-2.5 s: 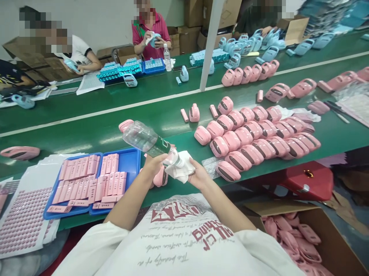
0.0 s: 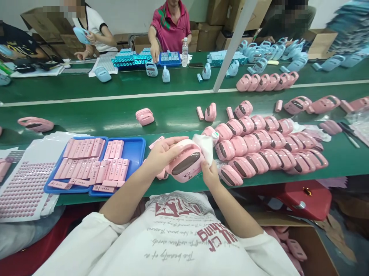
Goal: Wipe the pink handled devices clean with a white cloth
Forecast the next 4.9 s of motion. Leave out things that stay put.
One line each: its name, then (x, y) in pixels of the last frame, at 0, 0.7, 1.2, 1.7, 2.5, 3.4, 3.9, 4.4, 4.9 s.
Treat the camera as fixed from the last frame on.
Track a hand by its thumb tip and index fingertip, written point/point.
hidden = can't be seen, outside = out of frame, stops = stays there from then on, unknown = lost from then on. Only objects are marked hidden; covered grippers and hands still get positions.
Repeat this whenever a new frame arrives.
white cloth: (204, 147) (189, 180) (184, 143) (181, 159) (189, 154) (184, 138) (183, 135) (182, 113) (182, 110)
pink handled device: (185, 161) (182, 159) (185, 170) (171, 152) hidden (173, 147) (171, 146) (175, 116) (174, 112)
pink handled device: (145, 117) (145, 117) (145, 117) (145, 117) (145, 117) (145, 117) (145, 117) (150, 108) (159, 119)
left hand: (188, 145)/(190, 140) (180, 179)/(173, 143) (189, 192)/(187, 154) (181, 167)/(172, 142) unknown
right hand: (199, 162)/(195, 145) (197, 157)/(187, 155) (189, 148)/(177, 148) (188, 170)/(177, 156) (183, 167)/(177, 155) (182, 152)/(177, 140) (180, 137)/(178, 132) (176, 113)/(180, 115) (180, 107)/(179, 110)

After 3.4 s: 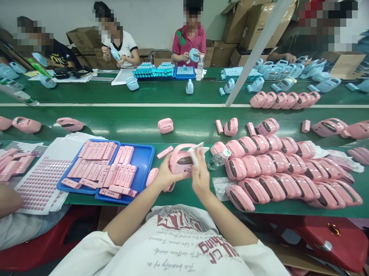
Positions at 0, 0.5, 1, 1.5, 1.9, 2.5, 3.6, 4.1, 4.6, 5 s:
white cloth: (195, 154) (193, 149) (193, 124) (193, 121) (189, 149) (192, 153) (202, 152) (190, 154) (165, 153) (186, 144)
pink handled device: (183, 161) (182, 161) (188, 129) (187, 126) (194, 125) stops
pink handled device: (165, 126) (165, 126) (167, 125) (175, 136) (189, 166) stops
small pink microphone stick: hidden hidden hidden hidden hidden hidden (182, 166) (165, 158) (157, 160) (162, 152)
left hand: (189, 173)/(178, 151) (181, 172)/(178, 150) (166, 130)/(164, 122) (167, 141)/(170, 139) (184, 165)/(190, 161) (137, 154)/(134, 154) (184, 165)/(185, 167) (158, 148)/(173, 160) (151, 150)/(163, 160) (160, 143)/(168, 157)
right hand: (192, 168)/(188, 155) (190, 151)/(189, 145) (188, 124)/(191, 126) (192, 119)/(191, 121) (188, 143)/(188, 147) (193, 151)/(192, 156) (213, 147)/(199, 147) (199, 150)/(189, 150) (154, 162)/(157, 155) (193, 143)/(188, 142)

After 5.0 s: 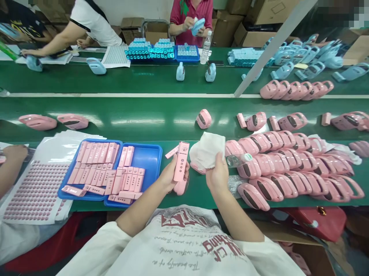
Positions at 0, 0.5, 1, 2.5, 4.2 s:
clear plastic bottle: (237, 160) (237, 160) (237, 160) hidden (232, 184)
white cloth: (208, 150) (206, 177) (255, 169) hidden (216, 169)
pink handled device: (197, 166) (197, 166) (197, 166) (206, 172) (191, 184)
small pink microphone stick: (181, 162) (196, 136) (209, 126) stops
left hand: (179, 152)/(188, 166) (194, 135)/(194, 140) (201, 127)/(197, 128) (206, 184)/(201, 168) (195, 203)/(182, 174)
right hand: (219, 152)/(207, 146) (215, 165)/(201, 174) (275, 168)/(257, 166) unknown

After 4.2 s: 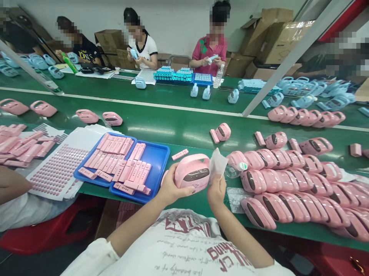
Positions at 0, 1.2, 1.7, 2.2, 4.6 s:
white cloth: (217, 165) (192, 163) (198, 163) (204, 159) (227, 178)
pink handled device: (193, 173) (186, 177) (186, 166) (192, 172) (195, 129)
left hand: (194, 189)/(186, 165) (186, 159)/(190, 161) (182, 156)/(194, 158) (181, 157)/(191, 161) (176, 163)/(177, 151)
right hand: (214, 172)/(208, 161) (188, 172)/(181, 166) (197, 180)/(198, 169) (211, 163)/(196, 161) (232, 176)/(228, 172)

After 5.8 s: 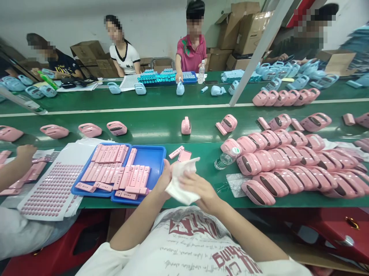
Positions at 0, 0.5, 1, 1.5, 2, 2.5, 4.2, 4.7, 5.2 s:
white cloth: (183, 182) (182, 162) (194, 170) (193, 174) (268, 189) (258, 189) (213, 167) (201, 159) (197, 172)
pink handled device: (258, 192) (258, 192) (258, 192) (258, 192) (258, 192) (246, 193) (189, 164) (192, 173) (193, 173)
small pink microphone stick: (184, 157) (179, 181) (178, 166) (183, 152) (180, 123) (192, 126) stops
left hand: (171, 156)/(188, 165) (179, 162)/(188, 168) (175, 151)/(188, 163) (182, 147)/(184, 152) (182, 125)/(180, 125) (179, 149)/(180, 146) (199, 182)/(180, 156) (200, 183)/(186, 161) unknown
right hand: (192, 194)/(179, 183) (185, 184)/(177, 171) (199, 171)/(186, 168) (199, 169)/(195, 179) (269, 194)/(266, 191) (250, 183)/(250, 188) (205, 186)/(207, 166) (198, 183)/(189, 165) (197, 191)/(186, 175)

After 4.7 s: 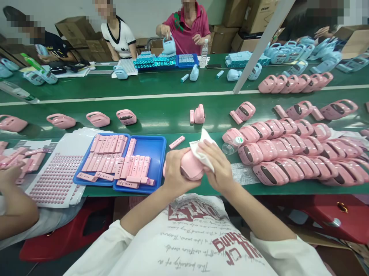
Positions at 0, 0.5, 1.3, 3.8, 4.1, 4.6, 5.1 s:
white cloth: (204, 150) (199, 163) (272, 127) hidden (242, 197) (227, 175) (216, 175)
pink handled device: (193, 163) (194, 163) (195, 163) (203, 164) (203, 164) hidden hidden
pink handled device: (270, 173) (270, 173) (270, 173) hidden (215, 190) (196, 170) (198, 167)
right hand: (200, 174)/(191, 156) (199, 182)/(188, 166) (282, 120)/(280, 138) unknown

